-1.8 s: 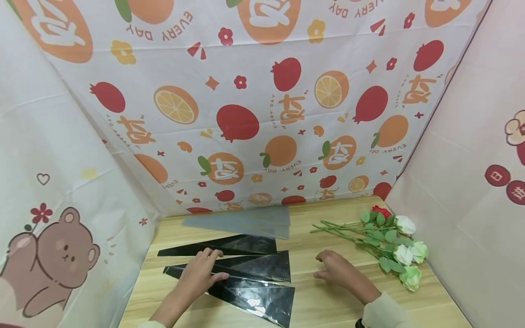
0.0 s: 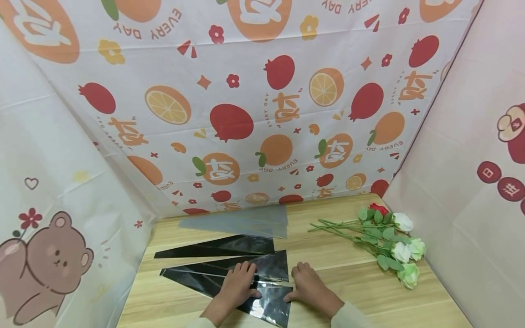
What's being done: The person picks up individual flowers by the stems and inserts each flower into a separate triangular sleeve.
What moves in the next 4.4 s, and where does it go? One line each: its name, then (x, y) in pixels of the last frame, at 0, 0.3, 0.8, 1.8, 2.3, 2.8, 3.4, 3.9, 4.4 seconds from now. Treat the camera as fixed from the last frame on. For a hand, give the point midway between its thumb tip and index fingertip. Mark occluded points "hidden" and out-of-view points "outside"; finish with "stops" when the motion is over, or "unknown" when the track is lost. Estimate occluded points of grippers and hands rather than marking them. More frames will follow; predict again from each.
black triangular flower sleeve: (249, 301) (248, 302) (245, 300) (222, 295) (222, 291) (219, 290) (222, 288) (223, 286) (237, 285)
left hand: (245, 286) (248, 287) (250, 289) (257, 285) (260, 284) (258, 277) (264, 275) (266, 272) (263, 269)
right hand: (275, 292) (274, 293) (273, 291) (270, 287) (269, 280) (271, 284) (272, 284) (272, 280) (271, 263)

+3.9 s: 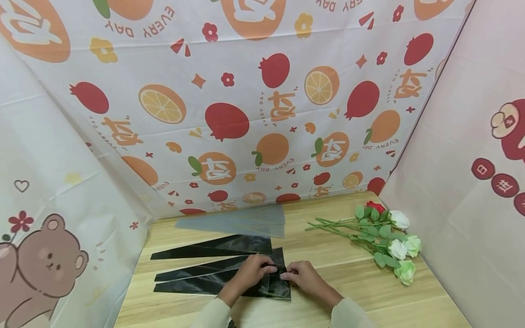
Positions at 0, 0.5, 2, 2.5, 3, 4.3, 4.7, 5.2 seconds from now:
black triangular flower sleeve: (220, 287) (234, 286) (237, 282) (238, 279) (238, 279) (238, 272) (240, 269) (240, 267)
left hand: (263, 272) (260, 268) (254, 259) (253, 258) (253, 260) (255, 255) (251, 255) (250, 253)
right hand: (269, 280) (269, 263) (269, 267) (269, 268) (266, 266) (260, 259) stops

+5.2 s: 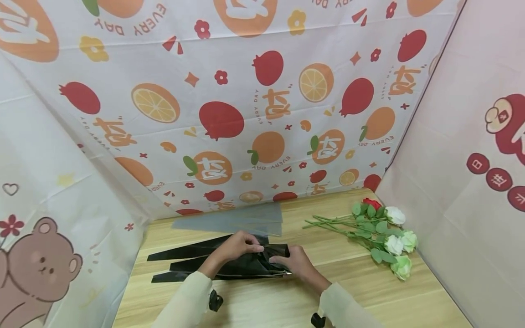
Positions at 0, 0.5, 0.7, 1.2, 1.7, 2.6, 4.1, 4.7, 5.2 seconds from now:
black triangular flower sleeve: (238, 267) (238, 263) (238, 261) (240, 257) (239, 254) (237, 260) stops
red rose with stem: (359, 210) (359, 210) (359, 210) (359, 210) (359, 210) (360, 206) (341, 186) (332, 194) (325, 198)
left hand: (248, 252) (247, 249) (246, 248) (246, 244) (241, 245) (241, 250) (238, 246) (240, 245) (242, 245)
right hand: (257, 260) (262, 263) (270, 262) (300, 227) (330, 215) (332, 220) (323, 197) (313, 204) (304, 210)

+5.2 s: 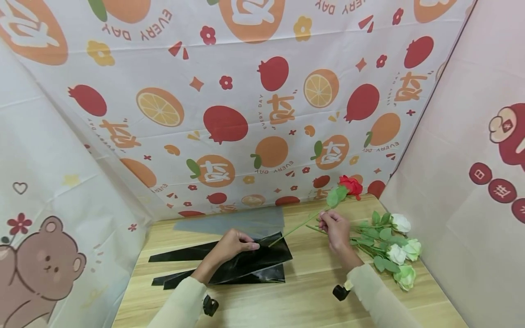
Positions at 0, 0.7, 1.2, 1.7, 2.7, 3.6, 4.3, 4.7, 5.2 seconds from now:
red rose with stem: (328, 205) (311, 214) (300, 221) (292, 226) (285, 236) (285, 229) (284, 233) (278, 238) (274, 241)
right hand: (307, 215) (289, 224) (278, 233) (269, 230) (255, 235) (269, 238) (267, 242) (261, 250) (258, 254)

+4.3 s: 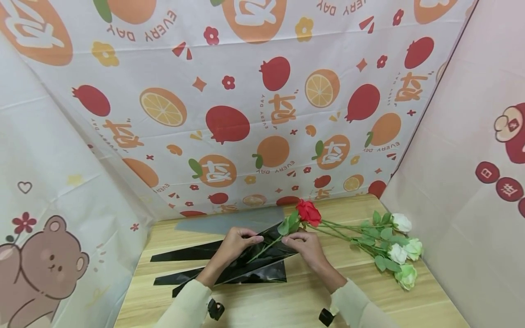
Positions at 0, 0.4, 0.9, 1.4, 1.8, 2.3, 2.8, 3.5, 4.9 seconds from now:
red rose with stem: (286, 231) (280, 236) (277, 239) (277, 238) (277, 239) (279, 241) (283, 243) (280, 246) (269, 252)
right hand: (269, 241) (262, 249) (260, 253) (262, 250) (274, 250) (300, 221) (295, 207) (289, 215) (276, 215)

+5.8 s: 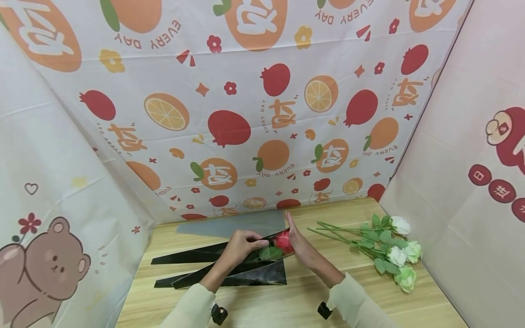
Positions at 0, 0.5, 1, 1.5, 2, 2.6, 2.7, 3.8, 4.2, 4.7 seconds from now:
black triangular flower sleeve: (243, 262) (242, 263) (242, 265) (242, 278) (242, 297) (245, 304) stops
red rose with stem: (267, 252) (267, 252) (267, 251) (268, 262) (270, 285) (271, 296) stops
left hand: (254, 244) (254, 245) (252, 243) (254, 254) (260, 273) (261, 284) (261, 284) (233, 272) stops
right hand: (275, 218) (275, 218) (272, 257) (279, 264) (283, 291) (285, 308) (285, 309) (266, 260) (265, 264) (267, 266)

